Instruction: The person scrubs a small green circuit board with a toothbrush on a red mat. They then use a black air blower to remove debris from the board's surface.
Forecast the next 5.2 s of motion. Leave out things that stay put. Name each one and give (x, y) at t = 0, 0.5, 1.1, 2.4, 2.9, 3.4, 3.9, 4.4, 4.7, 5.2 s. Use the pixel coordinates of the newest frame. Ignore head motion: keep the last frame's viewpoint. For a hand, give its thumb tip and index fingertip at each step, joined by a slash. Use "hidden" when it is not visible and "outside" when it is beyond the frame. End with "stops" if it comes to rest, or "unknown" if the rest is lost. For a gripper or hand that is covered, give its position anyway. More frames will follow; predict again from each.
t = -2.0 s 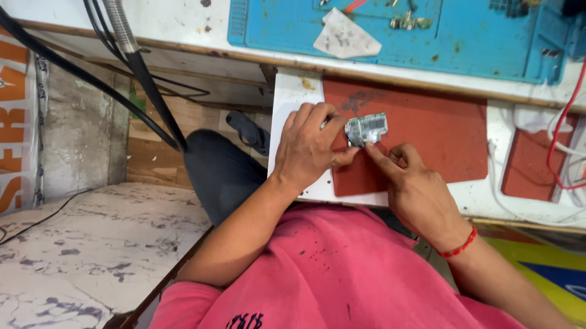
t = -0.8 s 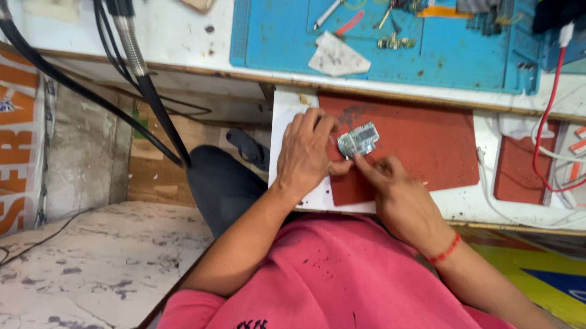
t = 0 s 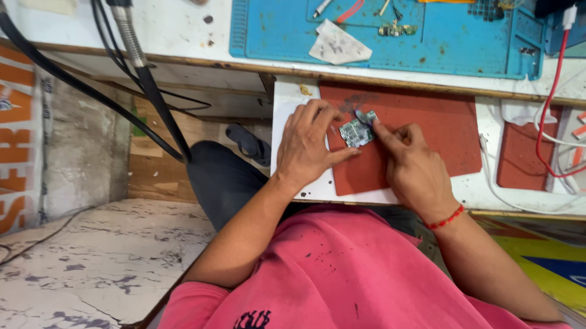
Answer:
small green circuit board: (358, 131) (363, 124) (363, 123) (365, 119) (354, 130) (354, 130) (354, 130) (354, 130) (358, 123) (358, 126)
purple and teal toothbrush: (368, 122) (359, 134) hidden hidden (424, 124) (445, 127) (457, 122) stops
black air blower with hose: (119, 3) (119, 3) (119, 3) (119, 3) (119, 3) outside (327, 126) (278, 142) (282, 132) (295, 139)
left hand: (354, 155)/(342, 120) (352, 151)/(348, 122) (356, 150)/(349, 118) (356, 143)/(348, 116) (217, 69)/(160, 39) outside (320, 175)/(284, 157) (307, 128)/(309, 123) (317, 122)/(315, 115) (331, 129)/(319, 117)
right hand: (394, 159)/(372, 130) (386, 156)/(362, 129) (399, 163)/(372, 133) (396, 157)/(374, 128) (437, 138)/(436, 127) (426, 139)/(445, 114) (344, 141)/(358, 116) (393, 129)/(384, 97) (386, 134)/(373, 107) (374, 138)/(373, 106)

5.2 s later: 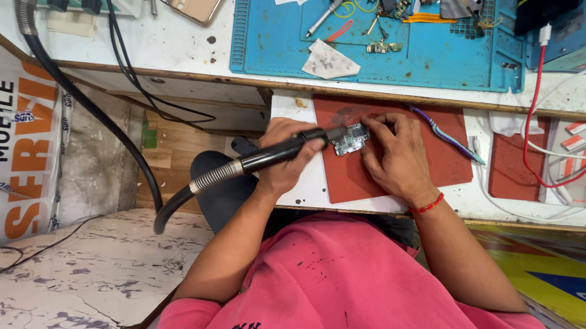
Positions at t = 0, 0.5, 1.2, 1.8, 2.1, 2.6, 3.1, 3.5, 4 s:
small green circuit board: (351, 138) (351, 135) (350, 139) (353, 132) (353, 132) (362, 129) (359, 131) (360, 129) (359, 126)
right hand: (367, 149)/(365, 119) (370, 142)/(368, 120) (371, 142)/(368, 122) (372, 139)/(370, 118) (373, 138)/(371, 118) (382, 134)/(377, 116) (367, 148)/(365, 118) (375, 144)/(367, 116) (372, 142)/(370, 110)

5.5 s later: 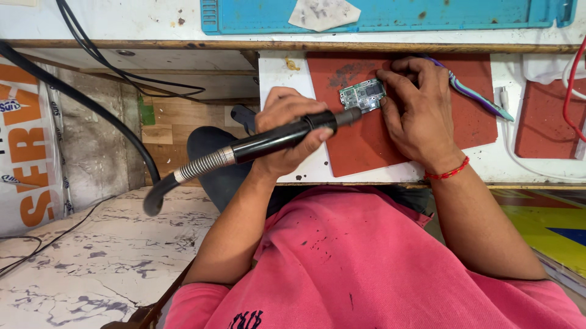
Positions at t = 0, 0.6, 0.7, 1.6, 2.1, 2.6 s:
right hand: (384, 101)/(379, 75) (378, 106)/(376, 81) (378, 107)/(375, 82) (378, 109)/(376, 84) (378, 111)/(378, 86) (382, 107)/(380, 82)

